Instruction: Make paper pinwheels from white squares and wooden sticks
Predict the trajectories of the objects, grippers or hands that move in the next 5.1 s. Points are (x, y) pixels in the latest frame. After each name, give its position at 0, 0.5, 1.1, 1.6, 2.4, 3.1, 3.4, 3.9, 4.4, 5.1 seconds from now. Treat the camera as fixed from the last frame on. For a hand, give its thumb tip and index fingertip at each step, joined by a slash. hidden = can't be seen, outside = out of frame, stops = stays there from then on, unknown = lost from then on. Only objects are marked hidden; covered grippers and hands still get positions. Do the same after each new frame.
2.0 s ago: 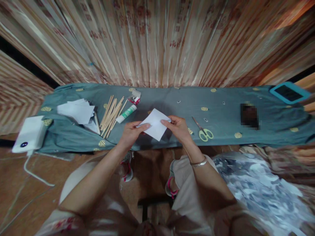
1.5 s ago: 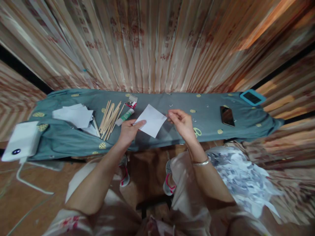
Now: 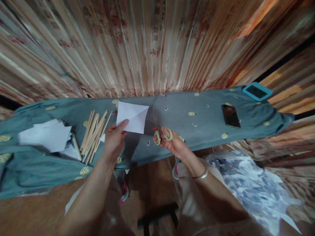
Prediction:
white creased paper square: (132, 117) (131, 119) (132, 119) (132, 119) (135, 121) (137, 122) (137, 122) (134, 120) (146, 131) (151, 128)
scissors with pale green handles: (161, 132) (150, 146) (149, 146) (149, 147) (149, 145) (150, 145) (150, 145) (151, 146) (172, 127) (168, 126)
left hand: (130, 121)/(127, 120) (127, 122)/(125, 122) (127, 123)/(126, 123) (128, 123)/(127, 123) (130, 124)/(129, 124) (133, 125)/(132, 125) (133, 125)/(131, 125) (129, 123)/(128, 123) (142, 131)/(140, 131) (156, 137)/(154, 133)
right hand: (162, 129)/(155, 132) (146, 154)/(142, 148) (146, 155)/(143, 149) (145, 155)/(143, 149) (145, 155)/(144, 149) (145, 153)/(145, 148) (145, 154)/(145, 149) (147, 154)/(146, 150) (162, 134)/(166, 127) (158, 132)/(163, 126)

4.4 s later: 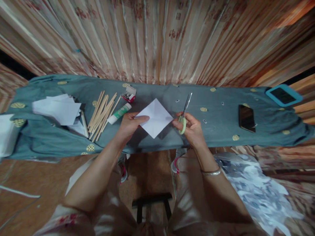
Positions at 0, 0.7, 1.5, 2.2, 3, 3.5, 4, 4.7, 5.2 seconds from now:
white creased paper square: (155, 118) (160, 116) (144, 108) (144, 108) (145, 108) (147, 110) (149, 111) stops
scissors with pale green handles: (184, 117) (179, 116) (165, 128) (160, 137) (159, 136) (160, 136) stops
left hand: (151, 117)/(148, 117) (165, 125)/(163, 121) (147, 111)/(143, 110) (148, 111)/(143, 111) (148, 112)/(143, 111) (150, 113)/(145, 112) (150, 116)/(146, 114) (152, 118)/(148, 116) (152, 118)/(148, 116)
right hand: (172, 123)/(176, 117) (167, 120)/(173, 116) (158, 132)/(159, 130) (152, 146)/(155, 143) (153, 147)/(155, 142) (153, 147)/(154, 142) (154, 145)/(155, 141) stops

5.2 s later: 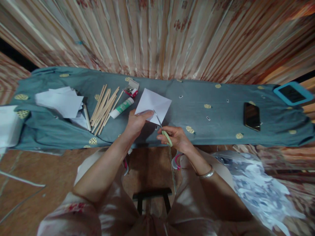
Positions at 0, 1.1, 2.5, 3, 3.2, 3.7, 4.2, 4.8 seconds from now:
white creased paper square: (154, 107) (166, 124) (161, 110) (158, 109) (147, 102) (142, 99) stops
scissors with pale green handles: (163, 130) (185, 114) (183, 109) (189, 108) (174, 116) (162, 129) stops
left hand: (155, 112)/(150, 111) (163, 126)/(160, 127) (160, 109)/(160, 109) (155, 107)/(156, 106) (144, 101)/(145, 99) (138, 98)/(139, 95) (140, 100)/(141, 98) (140, 101)/(141, 98)
right hand: (156, 139)/(158, 136) (172, 120)/(176, 114) (171, 109)/(176, 108) (178, 107)/(182, 105) (168, 115)/(168, 117) (157, 137)/(159, 136) (155, 138)/(158, 137) (154, 138)/(156, 136)

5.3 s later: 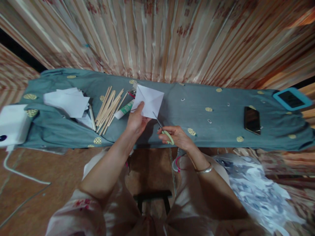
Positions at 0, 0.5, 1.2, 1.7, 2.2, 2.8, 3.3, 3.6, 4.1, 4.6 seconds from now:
white creased paper square: (148, 102) (151, 104) (152, 105) (154, 107) (154, 107) (153, 107) (150, 104) (142, 100) (162, 122) (166, 116)
scissors with pale green handles: (164, 130) (164, 130) (164, 129) (164, 128) (164, 128) (164, 128) (163, 130) (170, 133) (183, 116) (185, 114)
left hand: (144, 103)/(144, 100) (148, 105)/(148, 103) (149, 105)/(150, 104) (152, 105)/(152, 106) (152, 105)/(152, 106) (152, 105)/(151, 105) (147, 103)/(147, 103) (139, 100)/(137, 97) (162, 120)/(160, 124) (158, 112)/(164, 114)
right hand: (157, 139)/(160, 136) (157, 138)/(159, 136) (157, 138)/(159, 135) (157, 136)/(159, 134) (156, 136)/(159, 134) (155, 137)/(159, 134) (156, 140)/(159, 138) (163, 140)/(165, 139) (172, 122)/(176, 117) (173, 115)/(178, 113)

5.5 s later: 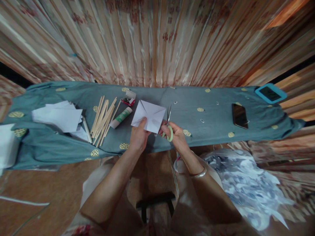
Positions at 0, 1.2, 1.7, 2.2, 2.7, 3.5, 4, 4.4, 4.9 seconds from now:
white creased paper square: (149, 117) (143, 113) (142, 113) (143, 114) (145, 115) (146, 116) (147, 117) (142, 113) (152, 118)
scissors with pale green handles: (168, 126) (158, 139) (158, 139) (157, 138) (157, 137) (158, 137) (158, 137) (164, 138) (180, 123)
left hand: (147, 117)/(147, 114) (141, 114)/(141, 110) (141, 113)/(140, 110) (141, 115)/(141, 111) (142, 116)/(142, 112) (144, 117)/(144, 115) (144, 117)/(145, 115) (141, 114)/(141, 111) (153, 119)/(155, 117)
right hand: (160, 127)/(162, 129) (152, 148)/(154, 146) (152, 148)/(154, 145) (151, 147)/(153, 144) (151, 146)/(154, 143) (152, 145)/(154, 142) (152, 145)/(154, 143) (158, 145)/(161, 142) (180, 127)/(184, 121)

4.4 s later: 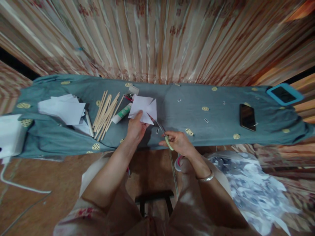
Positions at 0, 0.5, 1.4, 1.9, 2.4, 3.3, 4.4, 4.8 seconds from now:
white creased paper square: (144, 109) (155, 115) (158, 117) (157, 117) (155, 117) (155, 118) (153, 116) (153, 116)
scissors with pale green handles: (165, 136) (183, 121) (185, 118) (184, 122) stops
green and white glue tube: (124, 112) (124, 112) (124, 112) (124, 112) (124, 112) (124, 112) (151, 116) (160, 109)
white glue cap: (116, 119) (116, 119) (116, 119) (116, 119) (116, 119) (116, 119) (141, 124) (139, 124)
left hand: (143, 110)/(142, 107) (155, 116)/(157, 114) (152, 121)/(155, 120) (151, 125)/(154, 123) (151, 125)/(154, 124) (143, 130)/(145, 131) (149, 125)/(150, 120) (146, 123)/(146, 119)
right hand: (159, 142)/(162, 139) (182, 125)/(187, 120) (185, 121)/(189, 117) (184, 122)/(186, 121) (157, 121)/(155, 116) (157, 122)/(156, 117) (147, 118)/(146, 117) (157, 108)/(157, 112)

